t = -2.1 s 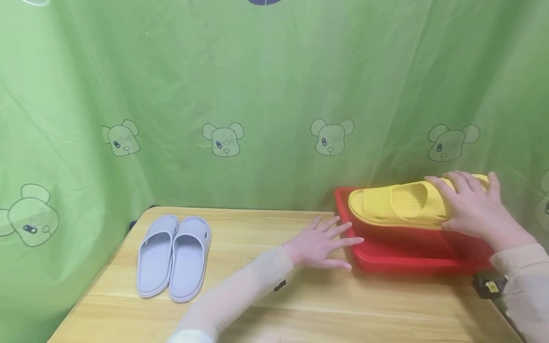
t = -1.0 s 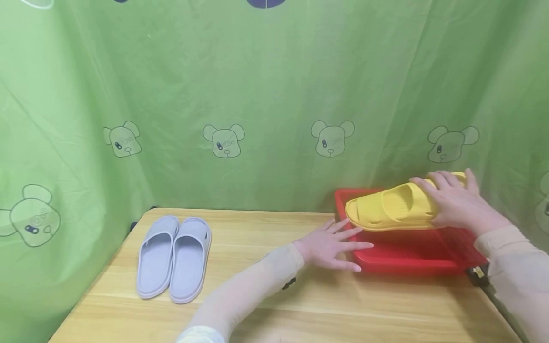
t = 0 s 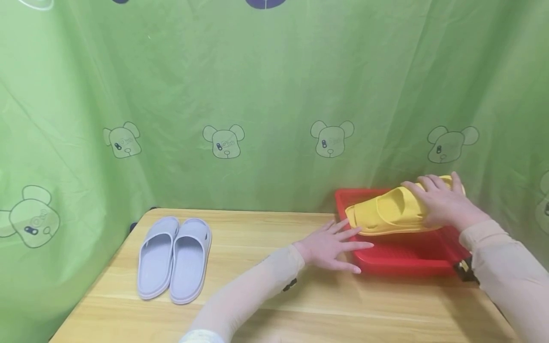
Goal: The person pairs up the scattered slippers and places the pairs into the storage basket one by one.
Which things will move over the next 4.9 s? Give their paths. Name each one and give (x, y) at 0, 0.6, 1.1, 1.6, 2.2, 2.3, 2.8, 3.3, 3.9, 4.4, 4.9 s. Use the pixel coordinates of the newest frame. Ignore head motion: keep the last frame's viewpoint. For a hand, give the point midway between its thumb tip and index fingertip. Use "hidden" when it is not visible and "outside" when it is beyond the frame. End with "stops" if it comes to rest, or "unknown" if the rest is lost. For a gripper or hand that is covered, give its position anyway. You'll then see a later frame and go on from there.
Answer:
nested pair of yellow slippers: (403, 209) (402, 212) (401, 211) (401, 212) (401, 213) (401, 214) (403, 216) (403, 218) (403, 219) stops
right hand: (425, 202) (422, 204) (421, 201) (406, 206) (400, 197) (401, 196) (405, 191) (407, 191) (409, 193) stops

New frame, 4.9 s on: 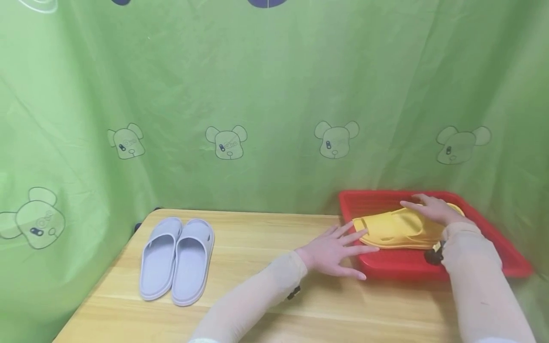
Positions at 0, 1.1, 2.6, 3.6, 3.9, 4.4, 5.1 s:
left hand: (383, 261) (382, 261) (383, 262) (383, 262) (384, 262) (375, 259) (341, 261)
right hand: (418, 199) (419, 199) (422, 189) (420, 206) (420, 213) (422, 223) (411, 233)

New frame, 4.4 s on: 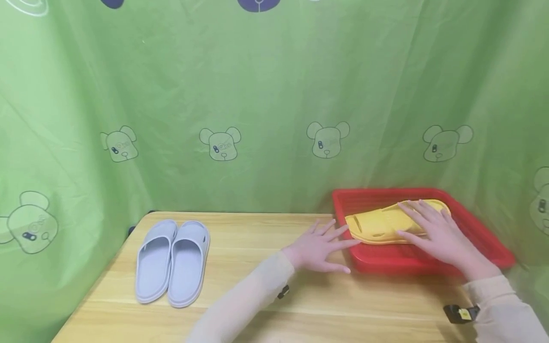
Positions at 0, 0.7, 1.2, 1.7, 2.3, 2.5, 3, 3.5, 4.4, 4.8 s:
left hand: (367, 254) (334, 257) (316, 254) (295, 240) (265, 222) unknown
right hand: (411, 218) (400, 228) (388, 233) (369, 237) (341, 241) (331, 243) (310, 250) (290, 256) (257, 268) (245, 268)

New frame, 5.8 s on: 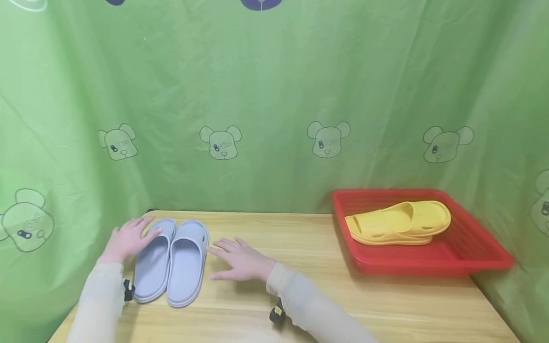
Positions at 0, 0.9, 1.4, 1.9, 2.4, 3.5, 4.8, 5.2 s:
lavender slipper: (154, 260) (152, 258) (153, 259) (160, 261) (169, 263) (182, 270) (183, 250) (184, 246)
lavender slipper: (188, 263) (183, 259) (185, 261) (194, 262) (202, 262) (216, 267) (222, 250) (224, 246)
left hand: (173, 221) (178, 224) (179, 226) (186, 228) (195, 229) (207, 236) (201, 220) (201, 217)
right hand: (223, 259) (210, 242) (209, 236) unknown

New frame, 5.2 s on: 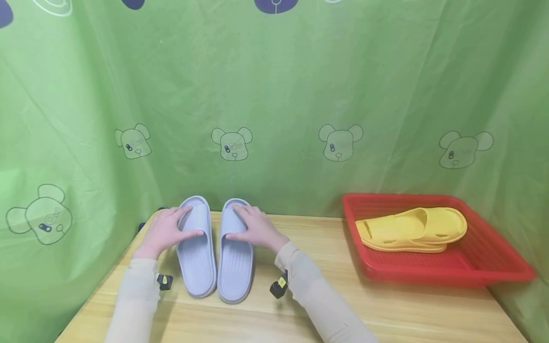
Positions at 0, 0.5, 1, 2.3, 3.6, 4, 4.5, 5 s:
lavender slipper: (196, 247) (197, 244) (195, 242) (192, 239) (192, 235) (195, 233) (196, 230) (193, 227)
lavender slipper: (236, 251) (239, 247) (245, 244) (266, 237) (275, 225) (275, 222) (273, 219) (270, 220)
left hand: (211, 217) (209, 216) (203, 215) (190, 214) stops
right hand: (244, 219) (247, 217) (255, 214) (287, 208) (304, 202) (306, 202) (306, 203) (303, 207)

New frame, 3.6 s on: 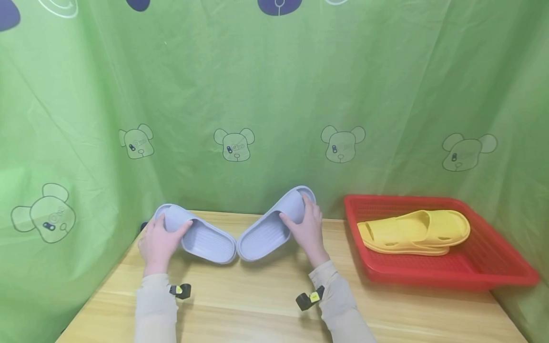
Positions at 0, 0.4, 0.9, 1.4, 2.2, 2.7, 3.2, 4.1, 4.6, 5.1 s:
lavender slipper: (194, 235) (197, 233) (198, 230) (195, 227) (204, 226) (213, 224) (211, 220) (213, 219) (214, 219) (207, 218)
lavender slipper: (276, 226) (276, 223) (275, 220) (272, 220) (276, 221) (283, 214) (274, 215) (264, 218) (259, 219) (253, 217)
left hand: (192, 216) (195, 217) (197, 216) (196, 214) (203, 215) (211, 216) (215, 217) (222, 217) (224, 216) (216, 216)
right hand: (305, 203) (308, 203) (308, 204) (305, 208) (305, 207) (312, 204) (302, 209) (294, 214) (284, 219) (285, 213)

